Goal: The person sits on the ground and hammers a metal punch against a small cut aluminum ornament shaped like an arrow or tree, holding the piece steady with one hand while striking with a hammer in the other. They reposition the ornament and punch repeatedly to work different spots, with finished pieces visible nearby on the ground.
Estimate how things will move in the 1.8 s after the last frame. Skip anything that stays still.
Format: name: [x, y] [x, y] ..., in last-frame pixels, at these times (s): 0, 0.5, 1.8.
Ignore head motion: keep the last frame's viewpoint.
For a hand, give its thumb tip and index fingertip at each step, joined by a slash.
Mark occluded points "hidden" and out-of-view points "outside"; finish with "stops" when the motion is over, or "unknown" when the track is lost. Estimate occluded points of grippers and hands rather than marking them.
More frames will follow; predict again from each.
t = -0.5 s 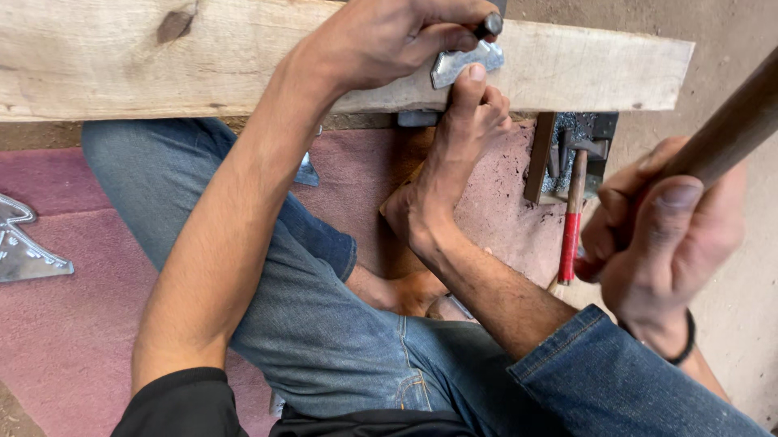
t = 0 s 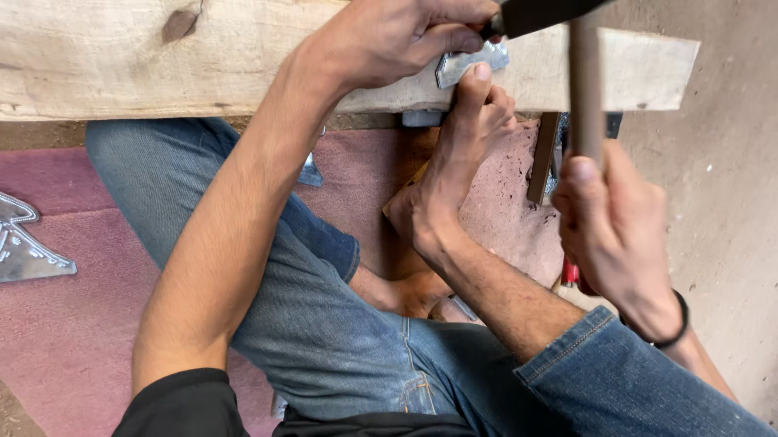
wooden-handled hammer with dark head: [585, 85] [680, 100] [478, 197]
dark metal punch: [490, 28] [495, 33] outside
arrow-shaped aluminum ornament: [470, 62] [470, 62] [430, 54]
left hand: [473, 42]/[497, 23] [472, 44]/[477, 38] [446, 31]/[425, 4]
right hand: [586, 165]/[571, 183] [626, 165]/[591, 175] [476, 223]/[483, 227]

